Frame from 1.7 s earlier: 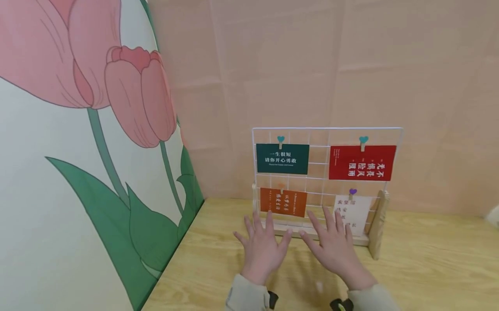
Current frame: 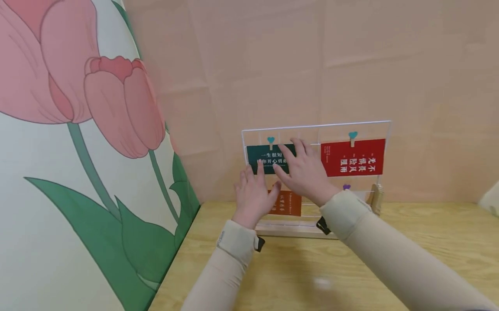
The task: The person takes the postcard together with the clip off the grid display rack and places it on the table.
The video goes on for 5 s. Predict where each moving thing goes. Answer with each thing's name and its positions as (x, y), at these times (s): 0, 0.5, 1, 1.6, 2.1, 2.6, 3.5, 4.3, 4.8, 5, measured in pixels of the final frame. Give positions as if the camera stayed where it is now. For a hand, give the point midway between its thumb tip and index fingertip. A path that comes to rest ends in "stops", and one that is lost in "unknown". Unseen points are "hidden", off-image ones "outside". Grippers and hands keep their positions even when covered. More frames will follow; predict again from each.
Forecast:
dark green postcard: (272, 159) (272, 159) (272, 159) (268, 160) (271, 159) (271, 159) (274, 166) (285, 184) (290, 201) (288, 211)
teal heart clip: (271, 142) (271, 142) (271, 142) (270, 141) (270, 142) (270, 143) (279, 145) (296, 174) (306, 194) (311, 203)
left hand: (280, 170) (273, 165) (274, 166) (269, 166) (266, 165) (268, 164) (258, 163) (270, 182) (272, 198) (270, 205)
right hand: (288, 157) (284, 147) (279, 141) (278, 139) (279, 141) (280, 142) (288, 144) (304, 177) (315, 196) (320, 204)

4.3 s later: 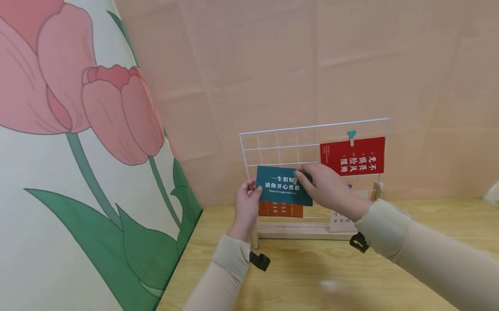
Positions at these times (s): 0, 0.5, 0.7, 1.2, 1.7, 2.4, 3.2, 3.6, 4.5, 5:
dark green postcard: (284, 186) (289, 203) (287, 214) (291, 237) (285, 266) (282, 294) (282, 301) (284, 303) (301, 299) (301, 299)
teal heart clip: (296, 175) (305, 196) (311, 205) (321, 226) (325, 245) (343, 300) (347, 309) outside stops
left hand: (269, 184) (272, 200) (271, 207) (273, 224) (269, 247) (270, 273) (269, 287) (274, 279) (310, 219) (325, 200)
right hand: (304, 178) (316, 197) (320, 205) (328, 226) (332, 249) (354, 308) outside (351, 301) (339, 232) (345, 205)

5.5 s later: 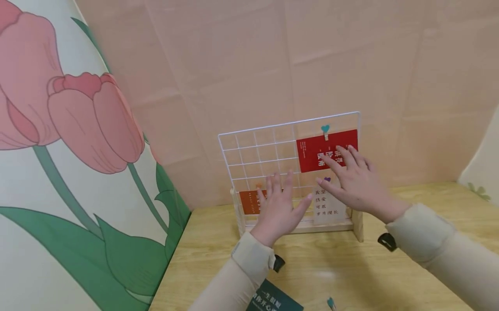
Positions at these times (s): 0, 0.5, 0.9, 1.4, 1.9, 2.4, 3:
left hand: (311, 182) (317, 175) (321, 171) (322, 168) (320, 165) (318, 162) (313, 163)
right hand: (330, 170) (331, 152) (331, 142) (332, 134) (333, 130) (333, 129) (334, 134)

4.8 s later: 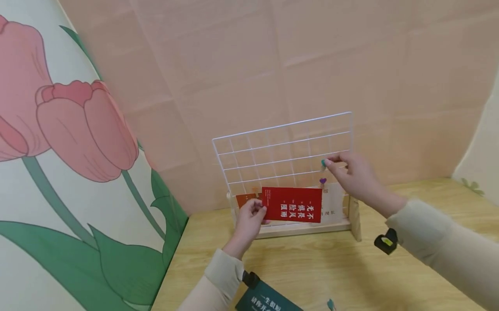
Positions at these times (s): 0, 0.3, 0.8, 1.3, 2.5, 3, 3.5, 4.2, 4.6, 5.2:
red postcard: (291, 205) (285, 218) (274, 240) (273, 260) (268, 287) (268, 291) stops
teal heart clip: (324, 166) (321, 177) (325, 208) (325, 249) (335, 294) (336, 297) stops
left hand: (276, 207) (269, 219) (259, 237) (258, 255) (254, 286) (255, 289) (252, 258) (261, 225) (261, 215) (264, 212)
right hand: (334, 163) (330, 175) (335, 206) (335, 247) (344, 294) (342, 291) (323, 263) (289, 224) (277, 211) (261, 209)

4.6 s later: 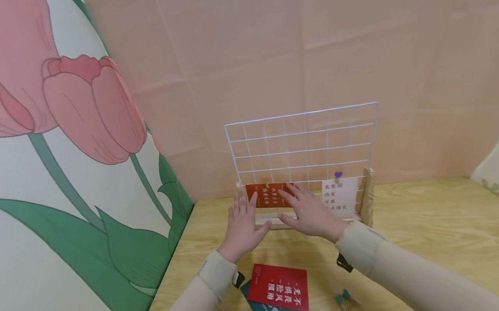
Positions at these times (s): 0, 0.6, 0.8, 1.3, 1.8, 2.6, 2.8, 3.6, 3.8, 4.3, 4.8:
orange postcard: (268, 195) (268, 195) (268, 195) (268, 195) (265, 196) (272, 201) (269, 210) (270, 243) (269, 256) (268, 277) (269, 287)
orange heart clip: (266, 182) (266, 182) (266, 182) (266, 182) (266, 182) (265, 183) (266, 180) (302, 225) (312, 243) (322, 265) (328, 278)
left hand: (272, 208) (275, 204) (273, 203) (272, 200) (269, 196) (258, 195) (258, 194) (260, 218) (260, 228) (264, 243) (267, 255)
right hand: (289, 204) (272, 202) (270, 196) (272, 183) (274, 179) (274, 182) (275, 179) (309, 224) (319, 242) (329, 265) (336, 280)

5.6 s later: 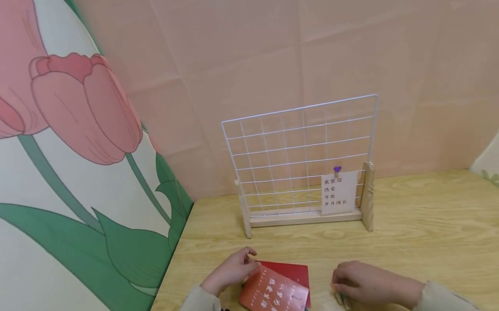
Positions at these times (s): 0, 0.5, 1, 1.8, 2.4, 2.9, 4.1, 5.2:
orange postcard: (274, 291) (274, 292) (286, 293) stops
white postcard: (338, 193) (338, 193) (338, 193) (338, 193) (338, 193) (338, 193) (345, 202) (343, 204)
left hand: (269, 259) (269, 264) (279, 230) (315, 208) (340, 202) (346, 201) (345, 198) (342, 198)
right hand: (344, 290) (347, 292) (329, 253) (338, 196) (339, 182) (343, 176) (345, 172) (348, 171)

